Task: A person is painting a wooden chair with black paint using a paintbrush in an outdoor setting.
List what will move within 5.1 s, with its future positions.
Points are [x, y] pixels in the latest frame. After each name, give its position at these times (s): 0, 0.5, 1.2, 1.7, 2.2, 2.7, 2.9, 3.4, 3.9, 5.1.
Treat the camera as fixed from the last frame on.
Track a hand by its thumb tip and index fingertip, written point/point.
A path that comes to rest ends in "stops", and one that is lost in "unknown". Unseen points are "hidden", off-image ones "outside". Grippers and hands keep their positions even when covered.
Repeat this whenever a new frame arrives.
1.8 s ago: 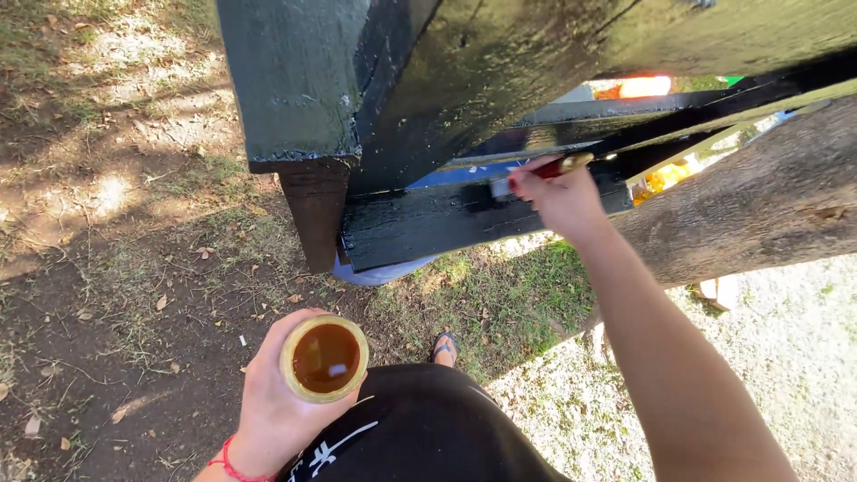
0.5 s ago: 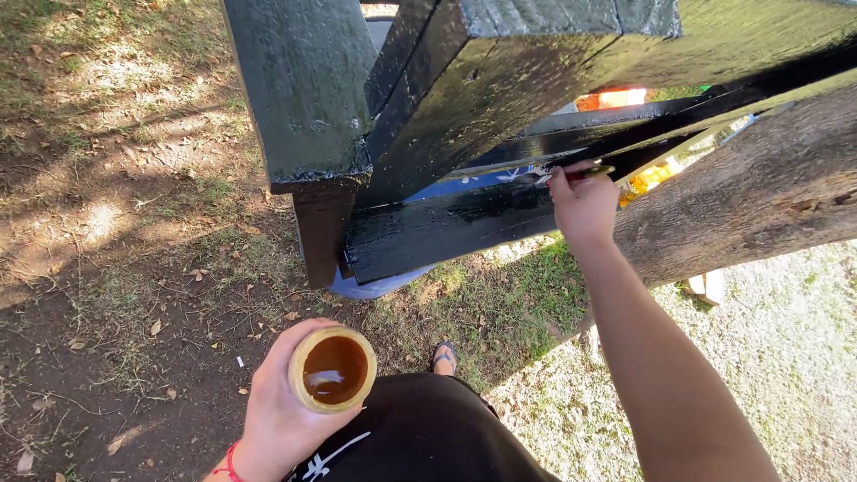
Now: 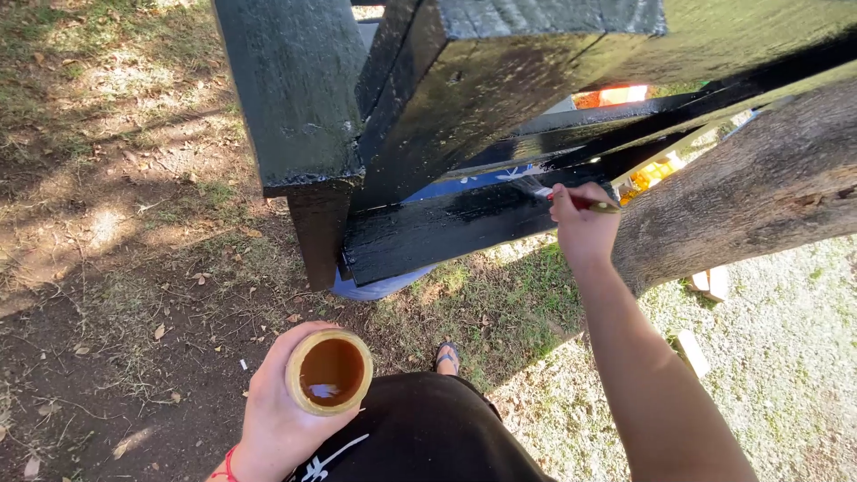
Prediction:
red-handled paintbrush: [573, 199] [598, 206] [620, 311] [545, 328] [564, 286] [567, 282] [569, 290] [558, 328] [566, 323] [566, 296]
jar of amber liquid: [328, 372] [346, 361] [411, 337] [420, 337] [419, 327] [431, 317] [431, 315] [435, 326] [430, 329] [441, 321]
left hand: [364, 400]/[330, 329] [380, 385]/[346, 320] [436, 361]/[397, 300] [452, 361]/[409, 299] [450, 351]/[409, 291] [456, 342]/[418, 279] [457, 341]/[420, 279] [459, 351]/[423, 284] [460, 356]/[424, 288] [473, 347]/[433, 287]
right hand: [555, 195]/[555, 203] [586, 202]/[583, 197] [654, 309]/[637, 297] [504, 347]/[488, 322] [575, 287]/[551, 275] [588, 268]/[574, 280] [571, 285]/[568, 283] [513, 339]/[509, 325] [543, 333]/[533, 313] [568, 298]/[557, 285]

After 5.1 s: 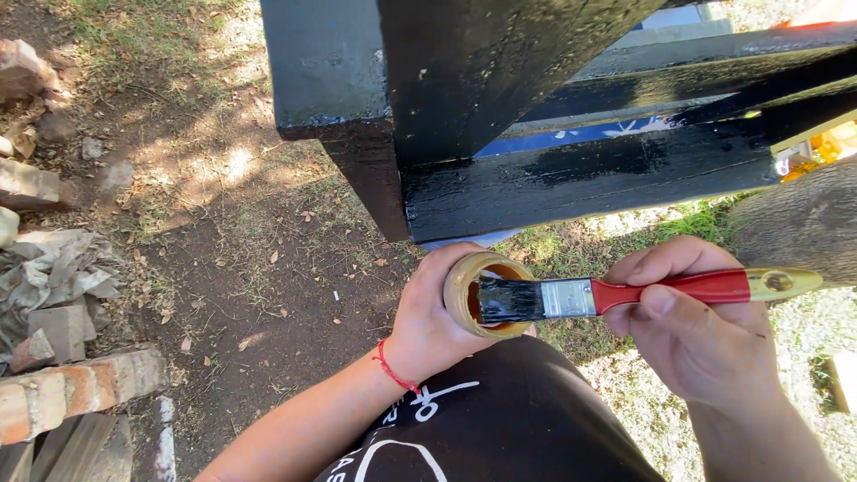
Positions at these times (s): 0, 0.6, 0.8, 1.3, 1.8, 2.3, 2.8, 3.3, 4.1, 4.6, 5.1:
red-handled paintbrush: [649, 293] [710, 188] [695, 170] [730, 146] [703, 142] [788, 144] [738, 128] [838, 126] [819, 164] [756, 144] [640, 169]
jar of amber liquid: [490, 295] [481, 264] [456, 284] [420, 300] [415, 299] [422, 308] [428, 311] [433, 316] [451, 318] [456, 311] [437, 315]
left hand: [523, 330]/[487, 256] [499, 299]/[480, 229] [482, 313]/[458, 243] [454, 324]/[422, 259] [449, 325]/[416, 259] [454, 334]/[424, 266] [461, 338]/[431, 270] [463, 339]/[435, 272] [479, 341]/[454, 271] [485, 336]/[458, 264] [467, 337]/[437, 271]
right hand: [652, 296]/[639, 277] [707, 180]/[703, 178] [694, 164]/[683, 168] [715, 148]/[709, 158] [709, 132]/[695, 147] [771, 144]/[768, 135] [751, 115]/[729, 139] [817, 131]/[814, 160] [814, 161]/[806, 172] [737, 147]/[726, 156] [626, 166]/[614, 172]

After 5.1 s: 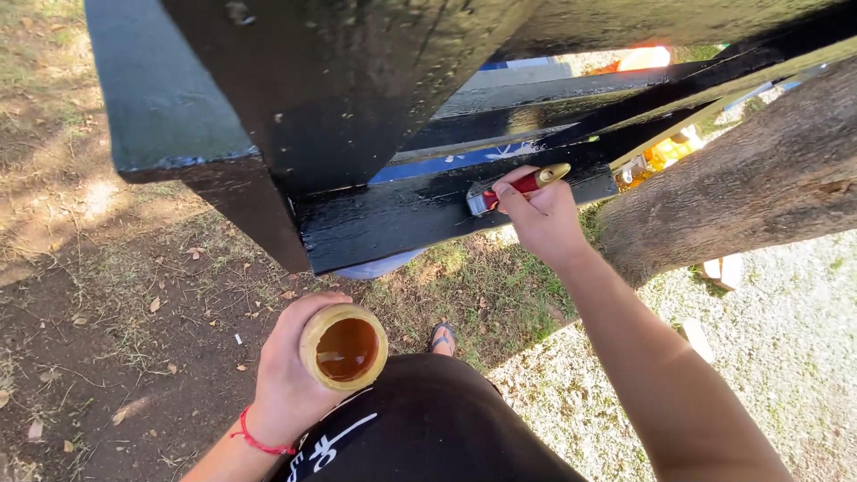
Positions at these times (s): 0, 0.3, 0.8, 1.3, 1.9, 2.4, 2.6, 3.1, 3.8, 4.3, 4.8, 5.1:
red-handled paintbrush: [516, 189] [570, 170] [645, 176] [677, 167] [634, 162] [637, 167] [602, 191] [641, 183] [586, 185] [639, 166] [640, 162] [543, 159]
jar of amber liquid: [344, 347] [339, 348] [366, 342] [377, 344] [384, 342] [387, 344] [390, 339] [397, 344] [396, 342] [389, 348] stops
left hand: [378, 364]/[340, 301] [370, 367]/[335, 302] [396, 365]/[366, 295] [409, 368]/[380, 292] [413, 365]/[383, 292] [418, 367]/[387, 291] [420, 364]/[394, 290] [427, 369]/[403, 293] [428, 372]/[406, 294] [422, 370]/[398, 298] stops
right hand: [504, 186]/[496, 192] [566, 171]/[559, 176] [632, 176]/[630, 187] [670, 170]/[663, 185] [628, 165]/[619, 165] [636, 171]/[629, 186] [596, 193]/[589, 205] [636, 192]/[633, 214] [586, 181]/[583, 202] [634, 168]/[634, 203] [631, 169]/[625, 185] [526, 161]/[517, 173]

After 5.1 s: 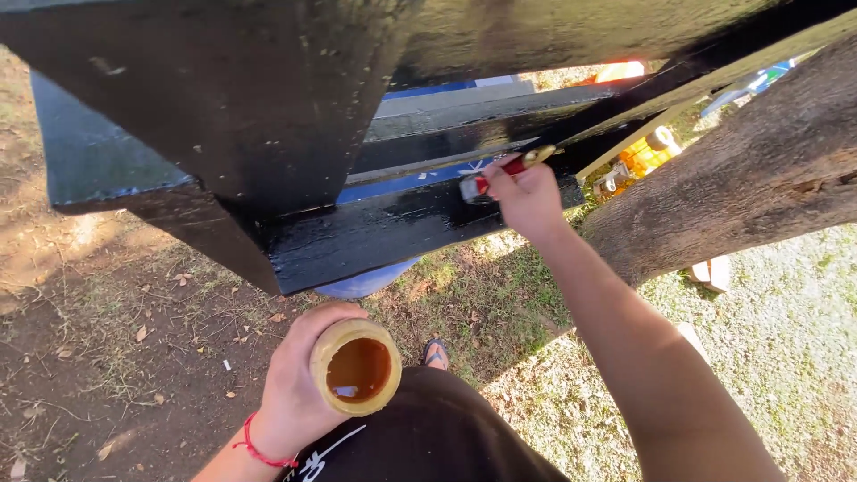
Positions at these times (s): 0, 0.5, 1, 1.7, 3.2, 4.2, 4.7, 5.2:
red-handled paintbrush: [506, 171] [554, 150] [565, 165] [539, 170] [519, 174] [519, 174] [507, 174] [483, 183]
jar of amber liquid: [355, 367] [324, 380] [305, 378] [305, 374] [301, 377] [300, 377] [302, 377] [296, 381]
left hand: [389, 383]/[358, 315] [361, 399]/[324, 328] [343, 400]/[304, 327] [341, 391]/[304, 322] [337, 390]/[296, 325] [336, 389]/[295, 326] [339, 390]/[295, 326] [333, 393]/[289, 331]
right hand: [490, 174]/[483, 186] [539, 154]/[529, 163] [559, 172]/[551, 161] [531, 161]/[529, 161] [509, 169]/[507, 165] [520, 174]/[513, 168] [501, 174]/[497, 169] [477, 182]/[471, 179]

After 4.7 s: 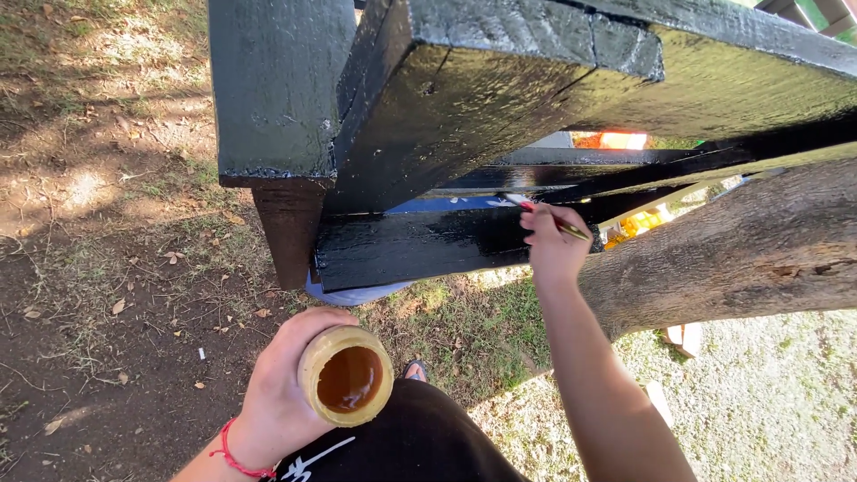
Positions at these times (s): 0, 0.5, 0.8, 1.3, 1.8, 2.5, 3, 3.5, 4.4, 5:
red-handled paintbrush: [544, 214] [523, 219] [496, 215] [496, 213] [521, 226] [579, 210] [464, 212] [505, 217] [491, 403] [400, 361]
jar of amber liquid: [345, 375] [339, 378] [336, 380] [338, 386] [356, 397] [410, 418] [349, 421] [245, 413] [247, 380] [280, 385]
left hand: [377, 394]/[348, 324] [371, 395]/[341, 327] [368, 397]/[335, 328] [369, 399]/[333, 334] [390, 408]/[350, 346] [445, 422]/[401, 369] [388, 430]/[345, 367] [285, 434]/[250, 355] [274, 409]/[241, 329] [309, 409]/[273, 332]
right hand: [539, 213]/[535, 209] [518, 217]/[512, 213] [494, 227]/[482, 213] [499, 224]/[486, 215] [518, 238]/[506, 228] [571, 206]/[571, 213] [457, 204]/[448, 211] [495, 225]/[499, 250] [514, 406]/[537, 422] [379, 355]/[369, 361]

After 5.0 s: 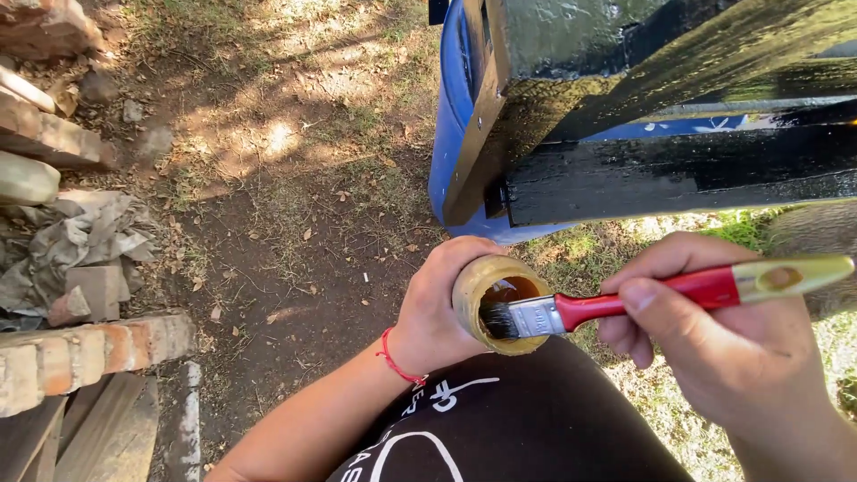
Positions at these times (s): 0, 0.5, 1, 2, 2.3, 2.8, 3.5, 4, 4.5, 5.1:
red-handled paintbrush: [656, 296] [743, 268] [811, 189] [605, 167] [709, 157] [643, 160] [615, 195] [638, 186] [584, 201] [604, 222]
jar of amber liquid: [502, 305] [581, 307] [613, 288] [410, 291] [397, 287] [391, 282] [388, 284] [393, 291] [387, 294] [383, 295]
left hand: [527, 332]/[497, 255] [606, 332]/[575, 261] [644, 318]/[595, 254] [443, 320]/[412, 244] [427, 317]/[400, 239] [422, 313]/[397, 235] [420, 314]/[392, 237] [422, 321]/[399, 246] [419, 321]/[393, 248] [415, 323]/[387, 247]
right hand: [630, 287]/[612, 293] [740, 245]/[725, 260] [826, 171]/[804, 183] [595, 166]/[587, 166] [691, 161]/[683, 162] [636, 172]/[631, 164] [604, 194]/[598, 190] [620, 189]/[606, 194] [580, 204]/[577, 204] [591, 223]/[587, 224]

